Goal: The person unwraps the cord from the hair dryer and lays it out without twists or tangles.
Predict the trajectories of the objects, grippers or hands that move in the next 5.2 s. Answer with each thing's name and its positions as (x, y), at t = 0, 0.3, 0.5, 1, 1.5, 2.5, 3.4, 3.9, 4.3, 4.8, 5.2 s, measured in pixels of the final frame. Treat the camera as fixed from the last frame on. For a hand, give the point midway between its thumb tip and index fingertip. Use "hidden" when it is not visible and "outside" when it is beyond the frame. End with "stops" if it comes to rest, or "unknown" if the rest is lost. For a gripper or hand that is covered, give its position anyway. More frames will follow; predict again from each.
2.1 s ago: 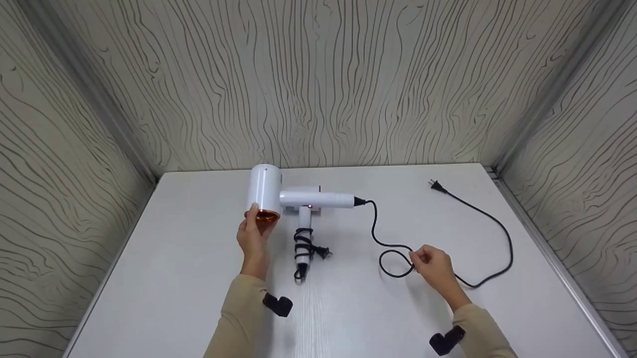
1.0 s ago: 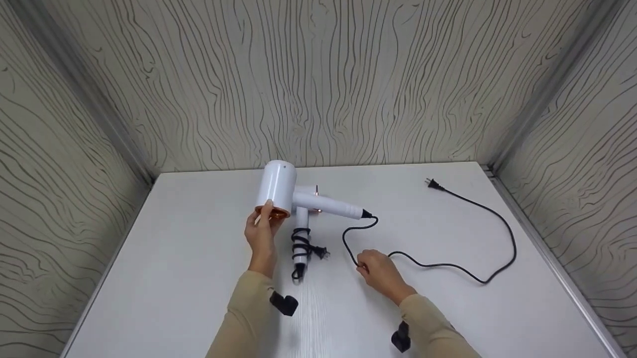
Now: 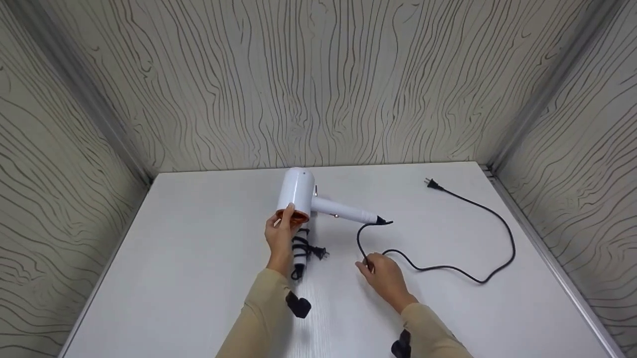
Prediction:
white hair dryer with orange nozzle and black cord: (320, 204) (332, 210) (336, 213) (349, 220) (352, 225) stops
left hand: (294, 218) (307, 222) (314, 224) (325, 230) (330, 234) (330, 234) (336, 236) (339, 238) (338, 238) (341, 242) (349, 261)
right hand: (368, 276) (380, 273) (383, 269) (388, 265) (390, 265) (390, 265) (390, 265) (394, 267) (394, 267) (396, 270) (401, 274)

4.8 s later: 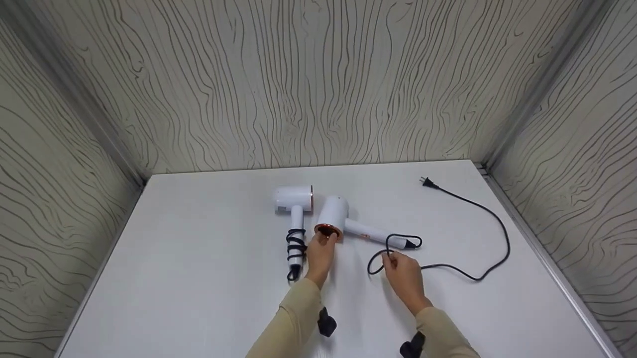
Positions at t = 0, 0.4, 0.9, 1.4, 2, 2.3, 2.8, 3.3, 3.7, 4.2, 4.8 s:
white hair dryer with orange nozzle and black cord: (351, 227) (352, 226) (352, 226) (352, 227) (352, 226) (352, 226) (352, 226) (357, 214) (370, 202) (378, 200) (385, 197)
left hand: (337, 242) (345, 261) (341, 278) (325, 285) (310, 288) (303, 287) (294, 282) (297, 280) (299, 280) (308, 279) (335, 282)
right hand: (392, 269) (397, 273) (400, 271) (411, 262) (414, 247) stops

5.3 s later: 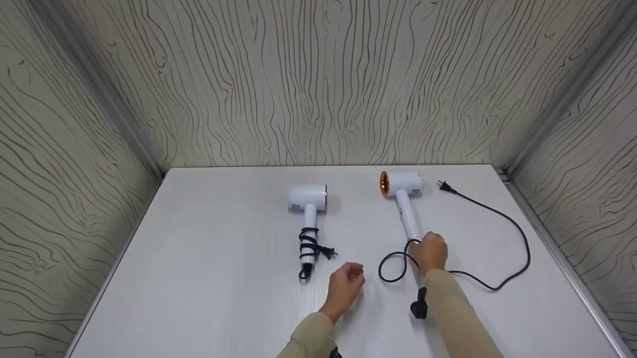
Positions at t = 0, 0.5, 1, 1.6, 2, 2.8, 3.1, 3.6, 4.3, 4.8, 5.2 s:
left hand: (371, 280) (390, 284) (398, 291) (392, 277) (381, 272) (365, 273) (364, 272) (370, 272) (380, 277) (371, 282) (373, 284)
right hand: (426, 251) (424, 251) (433, 257) (432, 259) (424, 260) (414, 264) (411, 269) (413, 263) (402, 269) (388, 306) (390, 314)

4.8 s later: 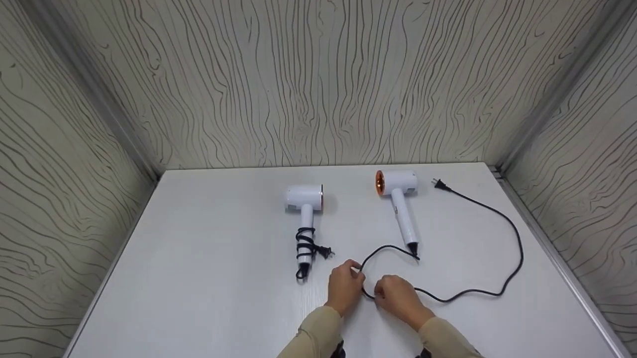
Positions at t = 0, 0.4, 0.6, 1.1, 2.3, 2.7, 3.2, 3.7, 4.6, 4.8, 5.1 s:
left hand: (368, 280) (370, 283) (375, 279) (380, 276) (340, 270) (323, 266) (312, 260) (313, 254) (312, 248) (310, 247) (307, 248)
right hand: (385, 304) (387, 312) (386, 310) (386, 304) (356, 286) (349, 284) (346, 285) (347, 286) stops

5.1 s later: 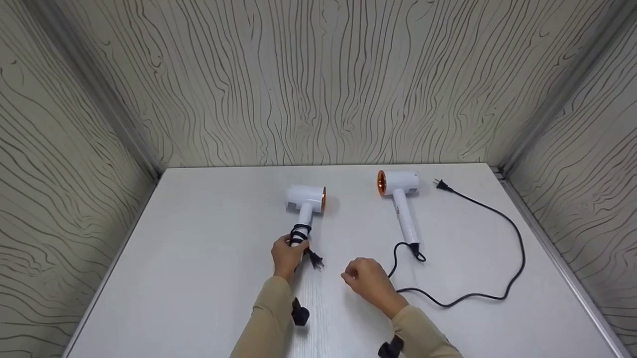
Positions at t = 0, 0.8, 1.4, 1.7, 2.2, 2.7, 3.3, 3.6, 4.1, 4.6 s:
white hair dryer with copper rim and black cord: (306, 211) (308, 204) (317, 200) (320, 199) (326, 199) (334, 204) (345, 210) (347, 212) stops
left hand: (308, 247) (306, 245) (312, 243) (313, 242) (315, 242) (319, 247) (327, 250) stops
right hand: (353, 284) (366, 274) (369, 262) (369, 254) (372, 236) (378, 219) (382, 212) stops

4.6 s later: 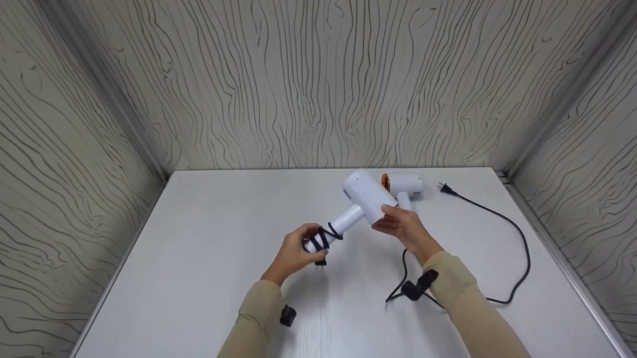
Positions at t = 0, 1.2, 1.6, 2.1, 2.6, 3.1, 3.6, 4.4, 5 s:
white hair dryer with copper rim and black cord: (354, 213) (355, 209) (358, 203) (366, 194) (369, 191) (369, 193) (366, 193) (360, 197) (360, 199)
left hand: (334, 248) (326, 233) (329, 236) (333, 250) (331, 255) (323, 254) (316, 247) (325, 235) (321, 232)
right hand: (387, 217) (390, 214) (393, 211) (402, 204) (406, 201) (409, 200) (406, 202) (398, 208) (401, 207)

